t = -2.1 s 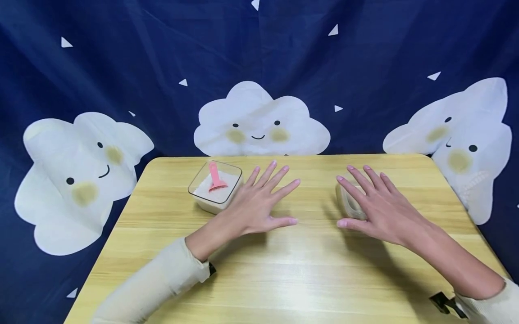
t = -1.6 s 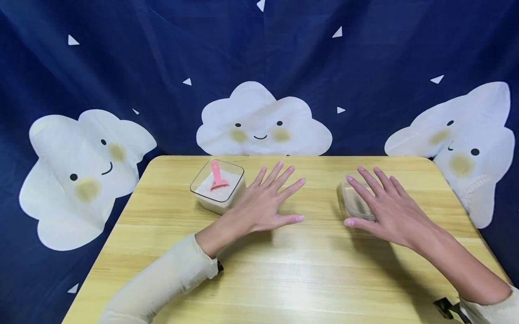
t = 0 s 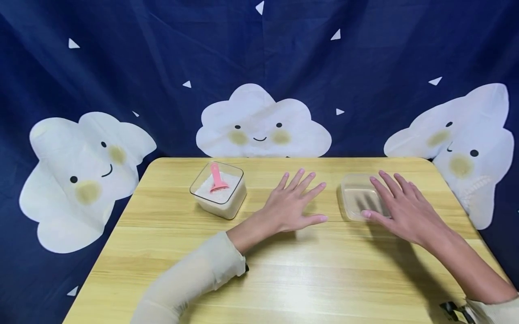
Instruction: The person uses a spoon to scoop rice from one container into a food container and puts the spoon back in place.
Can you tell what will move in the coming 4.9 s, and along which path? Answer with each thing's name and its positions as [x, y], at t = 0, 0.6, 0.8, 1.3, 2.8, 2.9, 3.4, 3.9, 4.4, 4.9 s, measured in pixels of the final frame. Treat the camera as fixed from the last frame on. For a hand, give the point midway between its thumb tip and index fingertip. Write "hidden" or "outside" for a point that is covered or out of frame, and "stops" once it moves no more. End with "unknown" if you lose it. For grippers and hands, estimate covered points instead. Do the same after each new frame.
right hand: [369, 196] [374, 192] [376, 192] [381, 191] [386, 189] [386, 189] [387, 189] stops

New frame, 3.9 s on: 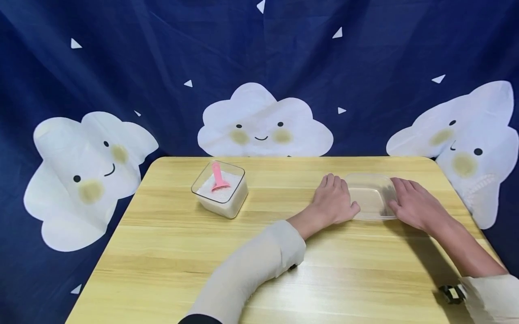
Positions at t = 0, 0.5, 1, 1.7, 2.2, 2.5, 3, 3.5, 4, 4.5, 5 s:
shallow clear plastic food container: [370, 196] [369, 197] [368, 196] [360, 198] [352, 198] [347, 200] [342, 200] [333, 202] [328, 204] [323, 206] [320, 207]
left hand: [347, 193] [347, 193] [346, 192] [335, 198] [328, 200] [323, 202] [317, 204] [309, 207] [302, 209] [298, 210] [295, 210]
right hand: [392, 189] [393, 189] [391, 191] [383, 193] [375, 194] [371, 195] [365, 196] [358, 198] [351, 200] [348, 201] [344, 202]

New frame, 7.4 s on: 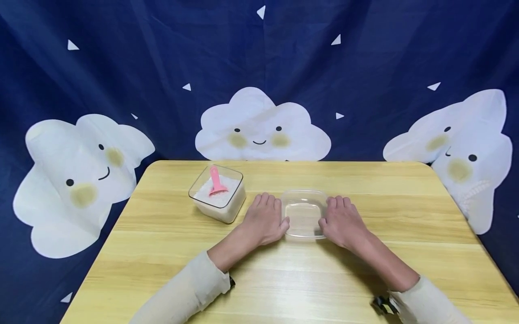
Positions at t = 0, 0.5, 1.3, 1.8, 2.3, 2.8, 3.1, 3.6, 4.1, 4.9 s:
left hand: [280, 212] [280, 207] [260, 184] [242, 177] [225, 181] [219, 183] [217, 182] [219, 185] [208, 180] [200, 182]

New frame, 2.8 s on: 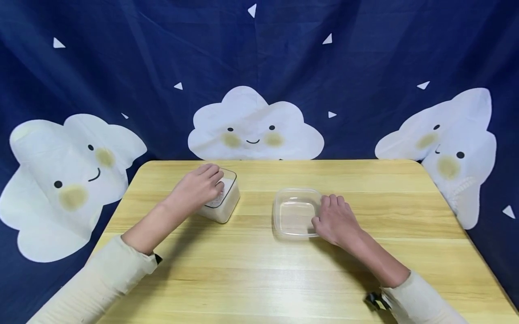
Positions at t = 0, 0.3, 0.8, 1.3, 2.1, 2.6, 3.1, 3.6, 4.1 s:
left hand: [212, 183] [210, 182] [212, 185] [201, 180] [193, 183] [191, 186] [185, 186] stops

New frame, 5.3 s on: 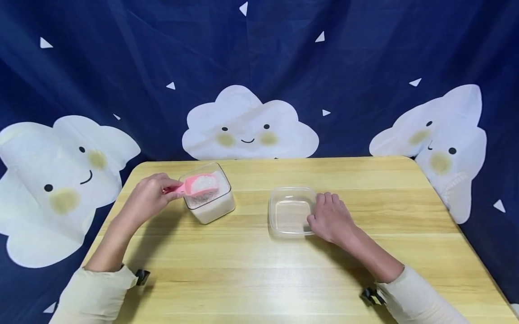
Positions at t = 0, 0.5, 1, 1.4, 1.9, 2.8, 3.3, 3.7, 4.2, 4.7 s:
pink plastic scoop: [199, 185] [201, 183] [208, 179] [215, 180] [223, 181] [239, 184] [251, 186] [260, 187] [272, 194] [278, 196]
left hand: [180, 191] [184, 189] [190, 186] [196, 186] [205, 186] [223, 189] [235, 191] [244, 191] [256, 195] [262, 197]

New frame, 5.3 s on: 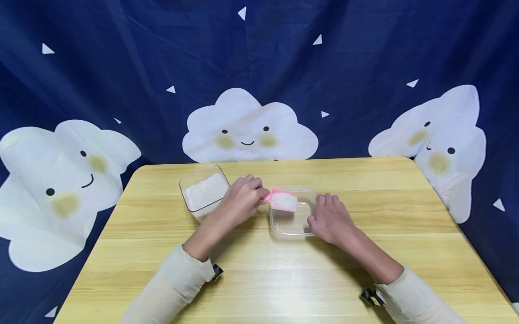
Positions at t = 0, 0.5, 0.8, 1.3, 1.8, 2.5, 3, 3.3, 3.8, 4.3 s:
pink plastic scoop: [281, 200] [283, 201] [283, 201] [283, 202] [285, 204] [284, 202] [280, 195] [274, 188] [259, 182] [246, 180]
left hand: [265, 199] [268, 198] [269, 198] [270, 199] [271, 198] [269, 193] [266, 190] [257, 184] [236, 179] [226, 177]

